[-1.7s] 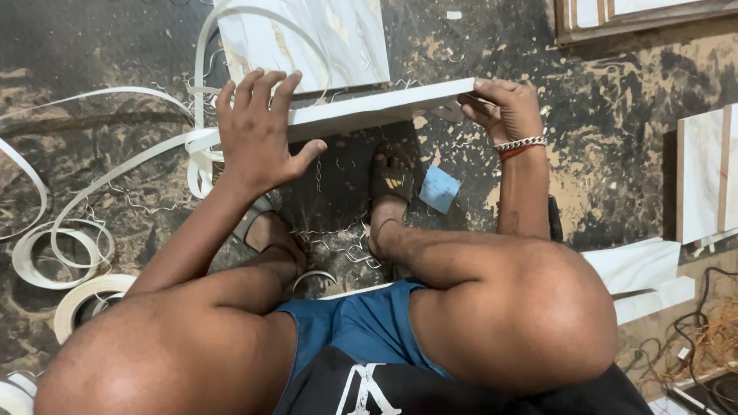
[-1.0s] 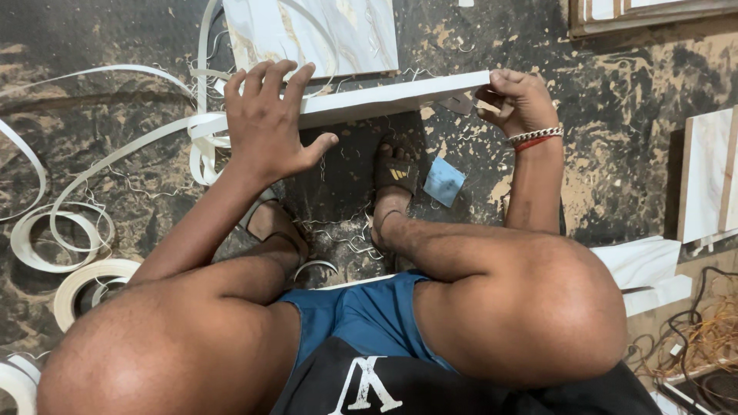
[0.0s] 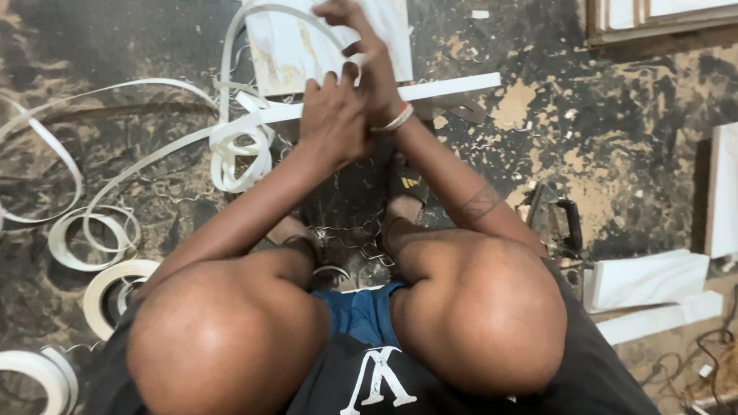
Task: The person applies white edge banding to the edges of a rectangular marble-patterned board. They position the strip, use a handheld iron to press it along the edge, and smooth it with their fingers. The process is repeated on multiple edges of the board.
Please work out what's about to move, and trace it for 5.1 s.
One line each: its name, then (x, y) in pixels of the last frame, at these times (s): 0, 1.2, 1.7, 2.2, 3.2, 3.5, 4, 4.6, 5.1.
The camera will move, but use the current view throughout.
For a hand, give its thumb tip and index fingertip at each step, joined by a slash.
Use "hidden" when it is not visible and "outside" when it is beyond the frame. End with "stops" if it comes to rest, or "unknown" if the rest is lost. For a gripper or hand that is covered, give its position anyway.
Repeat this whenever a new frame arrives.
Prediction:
marble-patterned board: (401, 100) (357, 108) (363, 109) (380, 118) (390, 117) (397, 121) (373, 121) (362, 123) (342, 125)
metal iron with black handle: (553, 225) (553, 225) (553, 225) (553, 225) (553, 225) (553, 225) (552, 222) (559, 100) (493, 102)
long white edge banding strip: (219, 129) (197, 132) (165, 121) (180, 108) (285, 126) (303, 127) (271, 123) (262, 130) (248, 133)
left hand: (364, 125)/(356, 85) (297, 126)/(287, 109) (317, 115)/(285, 103) (295, 129)/(280, 110) (426, 116)/(430, 109) (425, 120)/(438, 110) (427, 110)/(443, 103) (424, 114)/(437, 102) (393, 119)/(398, 114)
right hand: (352, 73)/(321, 1) (348, 112)/(353, 93) (441, 113)/(450, 92) (477, 108)/(497, 89) (479, 116)/(493, 97) (574, 155)/(603, 152) (580, 175)/(567, 199) (624, 62)/(582, 62) (552, 49)/(518, 48)

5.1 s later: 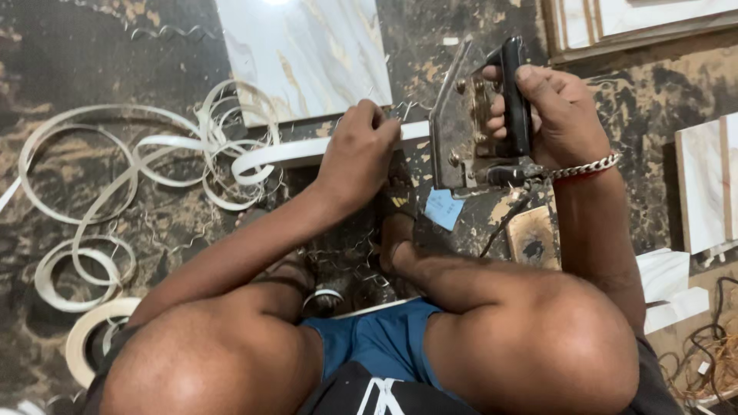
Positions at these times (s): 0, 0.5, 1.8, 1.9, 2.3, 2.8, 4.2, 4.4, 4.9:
marble-patterned board: (332, 151) (350, 148) (334, 147) (328, 148) (309, 150) (265, 158) (245, 165) (245, 165) (264, 164)
metal iron with black handle: (479, 121) (410, 136) (444, 110) (425, 116) (333, 130) (274, 142) (247, 151) (250, 150) (283, 147)
long white edge banding strip: (240, 164) (230, 159) (167, 141) (166, 141) (163, 138) (162, 136) (157, 129) (163, 130) (163, 130)
left hand: (381, 142)/(385, 137) (335, 157)/(336, 141) (275, 156)/(263, 160) (263, 156)/(251, 158) (249, 163)/(239, 167) (255, 167)/(243, 158) (197, 163)/(204, 163) (126, 153)/(64, 116) (246, 175)/(238, 147)
right hand: (525, 70)/(493, 71) (446, 74)/(419, 79) (508, 53)/(484, 66) (484, 56)/(462, 70) (375, 72)/(359, 81) (299, 75)/(287, 90) (267, 79)/(260, 92) (267, 79)/(260, 92) (296, 83)/(287, 96)

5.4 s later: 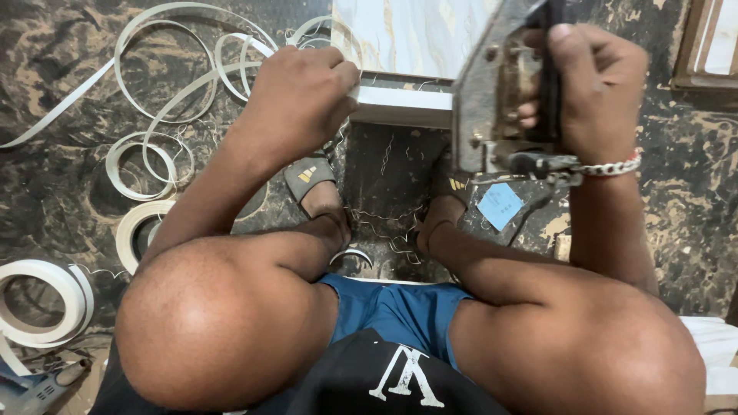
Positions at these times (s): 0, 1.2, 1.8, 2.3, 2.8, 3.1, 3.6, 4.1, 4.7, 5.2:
marble-patterned board: (421, 110) (447, 113) (480, 118) (472, 110) (491, 115) (444, 106) stops
metal iron with black handle: (507, 92) (582, 106) (663, 223) (589, 255) (620, 257) stops
left hand: (352, 105)/(338, 88) (372, 101)/(379, 83) (492, 116)/(500, 99) (520, 111)/(525, 102) (434, 112)/(429, 89) (370, 85)/(366, 79) (369, 96)/(358, 82) (401, 99)/(377, 79) (387, 105)/(369, 84) (383, 95)/(364, 72)
right hand: (561, 26)/(530, 44) (658, 36)/(615, 57) outside/(697, 210) (636, 229)/(625, 251) (543, 122)/(567, 99) (550, 108)/(564, 102) (553, 80)/(549, 42) (491, 51)/(504, 39) (250, 133)/(269, 34) (432, 92)/outside

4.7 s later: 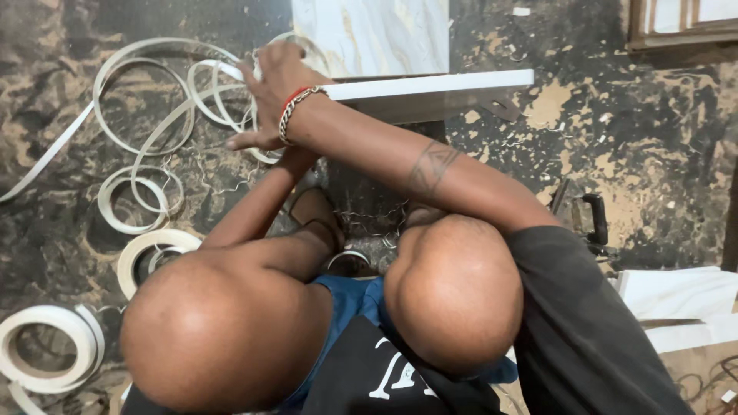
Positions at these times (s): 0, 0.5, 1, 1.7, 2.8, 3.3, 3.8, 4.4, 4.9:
marble-patterned board: (398, 98) (400, 94) (404, 97) (412, 98) (410, 89) (400, 83) (413, 89) (422, 72) (434, 95)
left hand: (352, 105)/(332, 88) (346, 97)/(325, 78) (378, 110)/(367, 62) (400, 107)/(389, 67) (404, 92)/(404, 61) (385, 97)/(365, 56) (358, 71)/(343, 43) (420, 47)/(413, 14) (452, 43)/(418, 31)
right hand: (227, 148)/(232, 56) (386, 86)/outside (457, 50)/(470, 23) (427, 50)/(450, 18) (394, 18)/outside (392, 84)/outside (611, 53)/(591, 2) (479, 69)/(483, 60) (516, 67)/(496, 67)

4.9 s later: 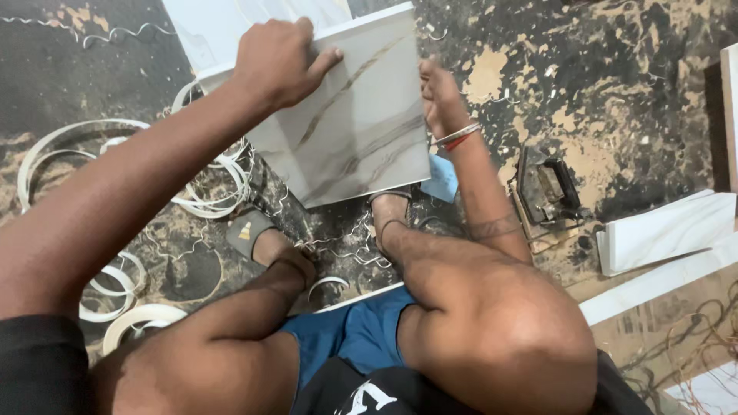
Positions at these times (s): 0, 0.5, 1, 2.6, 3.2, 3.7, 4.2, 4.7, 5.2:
marble-patterned board: (340, 115) (331, 119) (329, 122) (337, 124) (344, 121) (347, 123) (349, 124) (353, 117) (357, 119)
flat metal trimming blade: (416, 85) (412, 69) (433, 80) (437, 156) (437, 122) (453, 73) (442, 138) (459, 65) (462, 34)
left hand: (338, 58)/(300, 54) (319, 49)/(284, 54) (312, 47)/(280, 54) (330, 48)/(300, 60) (354, 50)/(323, 67) unknown
right hand: (418, 61)/(402, 62) (402, 71)/(402, 60) (424, 60)/(427, 49) (428, 158)/(432, 154) (429, 121)/(433, 116) (451, 53)/(459, 45) (440, 132)/(442, 128) (454, 44)/(455, 39) (456, 27)/(457, 16)

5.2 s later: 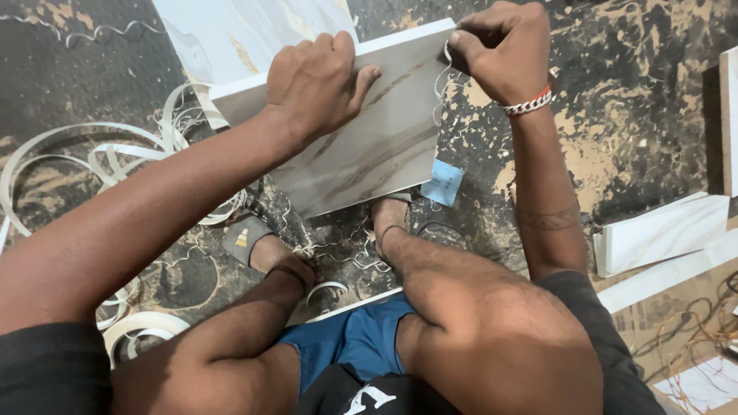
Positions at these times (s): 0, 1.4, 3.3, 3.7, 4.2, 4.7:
marble-patterned board: (357, 133) (361, 134) (379, 126) (364, 115) (326, 114) (357, 147)
flat metal trimming blade: (467, 48) (407, 48) (343, 26) (462, 142) (433, 180) (456, 120)
left hand: (374, 69)/(333, 69) (400, 64)/(377, 50) (341, 56)/(312, 20) (293, 95)/(293, 70) (230, 155)/(220, 132) (264, 145)/(256, 126)
right hand: (460, 38)/(462, 26) (417, 49)/(418, 43) (341, 26)/(353, 18) (466, 111)/(459, 131) (426, 147)/(424, 159) (466, 81)/(457, 87)

